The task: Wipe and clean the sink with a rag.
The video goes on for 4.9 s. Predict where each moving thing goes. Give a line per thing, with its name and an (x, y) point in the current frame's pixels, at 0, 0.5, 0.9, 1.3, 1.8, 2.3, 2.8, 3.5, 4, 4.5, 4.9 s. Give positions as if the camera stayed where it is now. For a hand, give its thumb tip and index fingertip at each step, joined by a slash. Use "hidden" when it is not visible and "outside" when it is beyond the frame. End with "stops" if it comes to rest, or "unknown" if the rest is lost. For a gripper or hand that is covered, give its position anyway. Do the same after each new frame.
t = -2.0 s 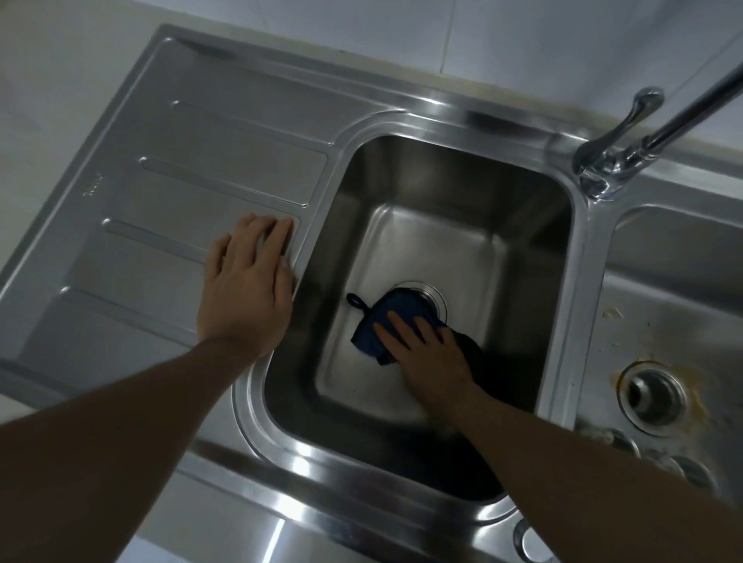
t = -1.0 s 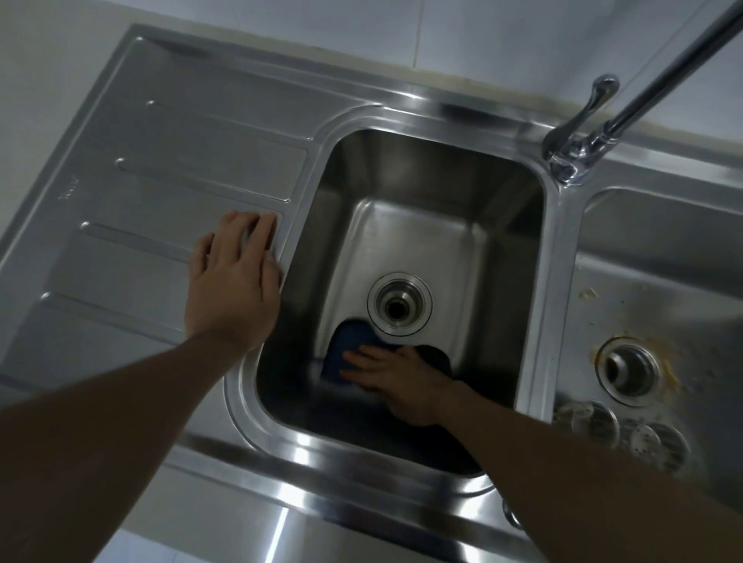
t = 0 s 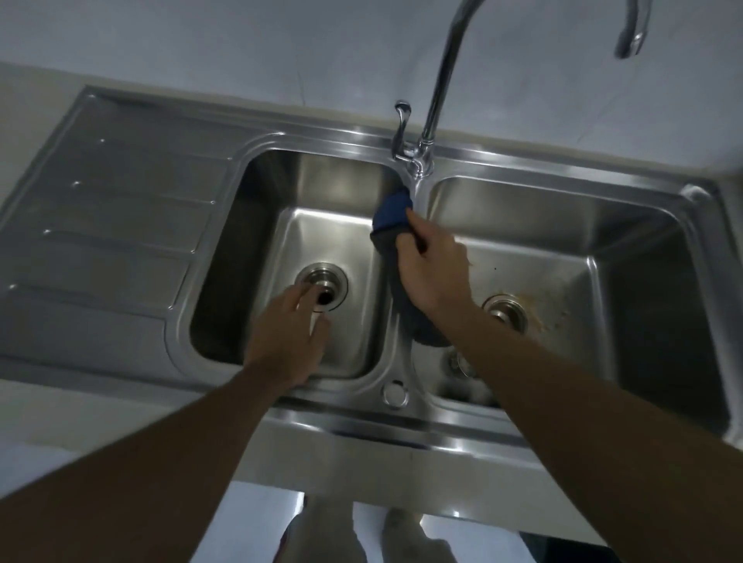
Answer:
blue and dark grey rag: (404, 267) (412, 255) (418, 213) (418, 213) (401, 285) (422, 386) (568, 430) (616, 423) (564, 419) outside (731, 355)
left hand: (324, 317)/(317, 288) (336, 344)/(327, 318) (339, 343)/(330, 307) (341, 343)/(333, 307) (327, 338)/(328, 306) (337, 346)/(335, 317) (440, 367)/(422, 321) (435, 373)/(419, 324) (432, 374)/(421, 328) (629, 433)/(581, 420) (620, 433)/(577, 400)
right hand: (408, 232)/(404, 208) (391, 250)/(411, 216) (390, 213)/(422, 177) (390, 216)/(416, 177) (377, 299)/(405, 257) (402, 412)/(397, 359) (536, 437)/(536, 412) (544, 392)/(574, 399) (506, 399)/(537, 417) (698, 421)/(688, 420) (676, 357)/(686, 319)

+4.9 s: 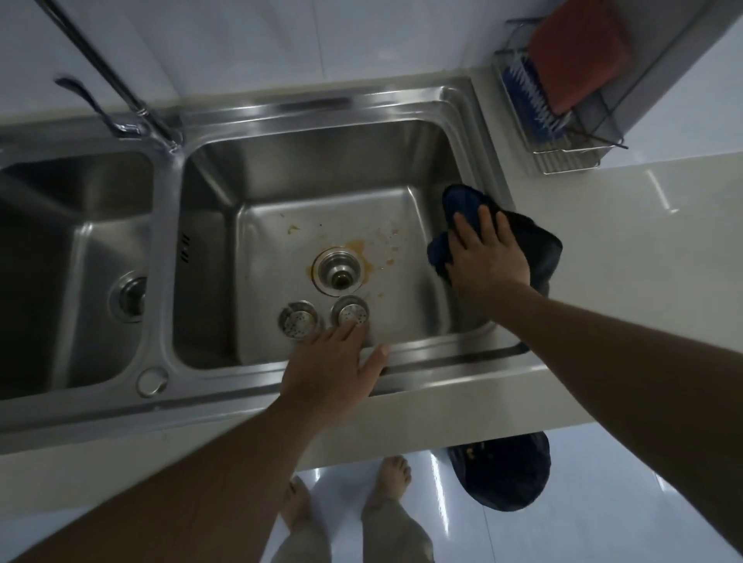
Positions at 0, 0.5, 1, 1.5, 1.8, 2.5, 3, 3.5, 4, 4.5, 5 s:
blue and dark grey rag: (493, 241) (486, 202) (482, 183) (496, 211) (480, 163) (441, 128) (411, 129) (274, 146) (269, 168) (316, 174) (384, 167)
left hand: (381, 348)/(365, 329) (385, 349)/(370, 320) (386, 346)/(374, 318) (350, 292)/(345, 261) (251, 210)/(234, 182) (207, 207)/(193, 182) (215, 204)/(194, 178) (201, 206)/(182, 168) (206, 209)/(185, 169) stops
right hand: (451, 259)/(454, 220) (451, 224)/(448, 180) (452, 194)/(452, 158) (454, 236)/(457, 184) (448, 174)/(460, 128) (416, 134)/(419, 106) (392, 140)/(389, 111) (273, 158)/(236, 128) (260, 181)/(226, 168) (324, 178)/(284, 166) (388, 177)/(355, 173)

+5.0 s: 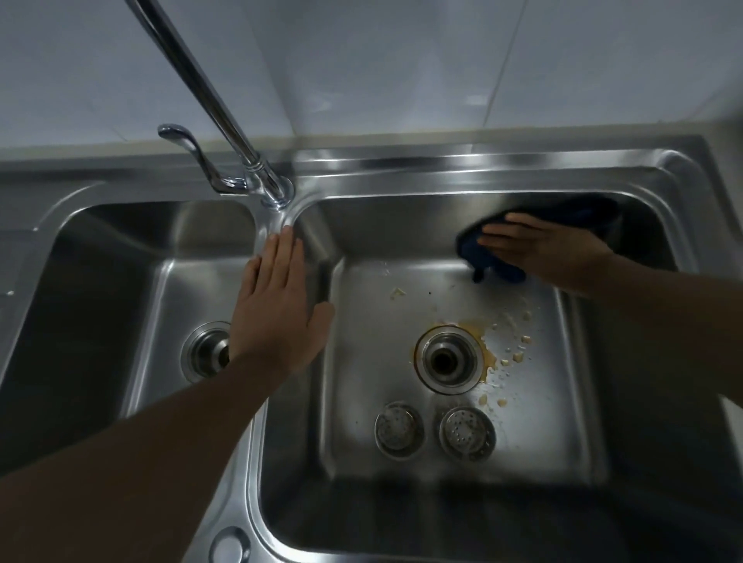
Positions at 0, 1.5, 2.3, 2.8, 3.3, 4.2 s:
blue and dark grey rag: (532, 238) (402, 291) (444, 301) (540, 300) (519, 330) (410, 291)
left hand: (323, 301)/(294, 239) (327, 299)/(299, 239) (332, 285)/(295, 238) (337, 289)/(298, 243) (338, 289)/(299, 243) (323, 295)/(296, 239)
right hand: (534, 250)/(488, 239) (390, 305)/(410, 267) (424, 315)/(428, 288) (520, 297)/(543, 277) (491, 329)/(502, 300) (406, 319)/(390, 289)

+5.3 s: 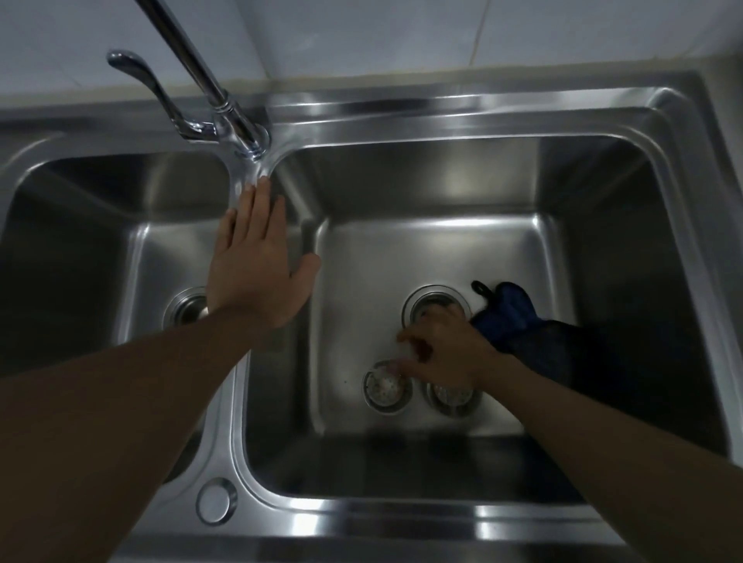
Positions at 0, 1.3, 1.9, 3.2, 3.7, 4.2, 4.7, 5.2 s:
blue and dark grey rag: (543, 348) (543, 348) (543, 348) (359, 332) (419, 352) (523, 321) (367, 394) (504, 399)
round metal sink strainer: (453, 392) (453, 392) (434, 248) (434, 242) stops
right hand: (392, 363)/(405, 352) (432, 355)/(444, 343) (453, 245)/(463, 264) (333, 337)/(336, 297) (400, 374)/(380, 337) (500, 321)/(495, 282) (360, 423)/(323, 398) (488, 415)/(450, 390)

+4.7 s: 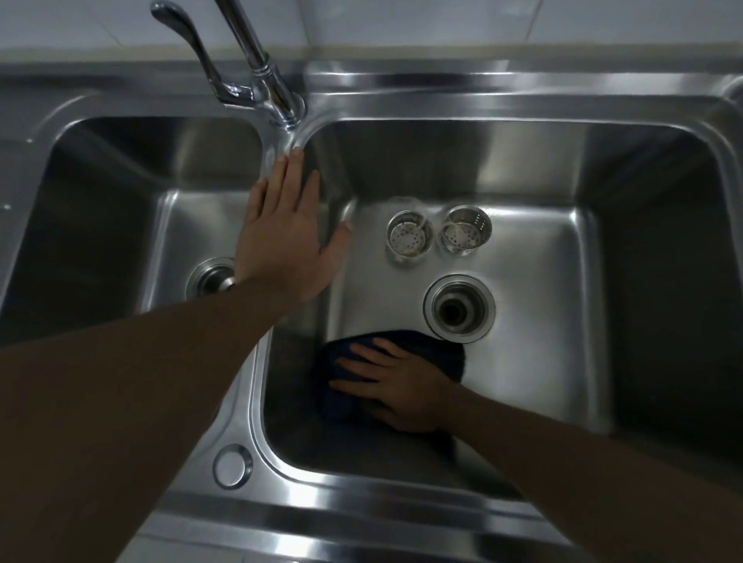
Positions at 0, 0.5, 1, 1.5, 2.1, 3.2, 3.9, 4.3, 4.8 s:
blue and dark grey rag: (389, 377) (521, 392) (466, 439) (572, 427) outside hidden hidden outside outside
left hand: (342, 221)/(306, 168) (341, 221)/(304, 170) (350, 260)/(327, 198) (463, 371)/(472, 368) unknown
right hand: (373, 406)/(338, 378) (504, 411)/(467, 382) (433, 426)/(446, 437) (586, 400)/(518, 382) unknown

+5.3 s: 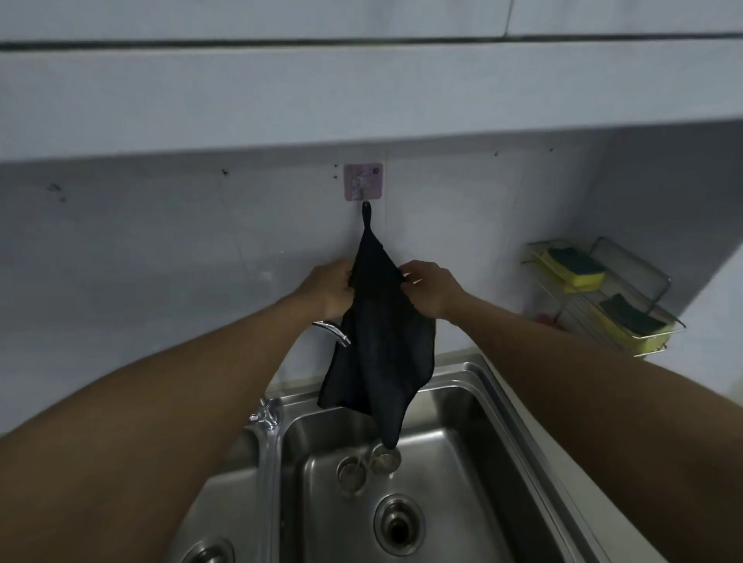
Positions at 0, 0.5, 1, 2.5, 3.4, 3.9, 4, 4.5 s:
round metal sink strainer: (351, 474) (351, 474) (351, 474) (307, 473) outside stops
left hand: (348, 289)/(355, 285) (367, 370)/(361, 350) (350, 464)/(343, 453) (292, 478)/(291, 476) outside outside/(178, 561) (189, 554)/(185, 542) (300, 467)/(301, 461)
right hand: (403, 283)/(397, 275) (406, 365)/(416, 340) (395, 457)/(396, 446) (320, 475)/(320, 464) (216, 562)/(217, 546) (210, 524)/(209, 509) (211, 502)/(208, 488) (340, 459)/(340, 452)

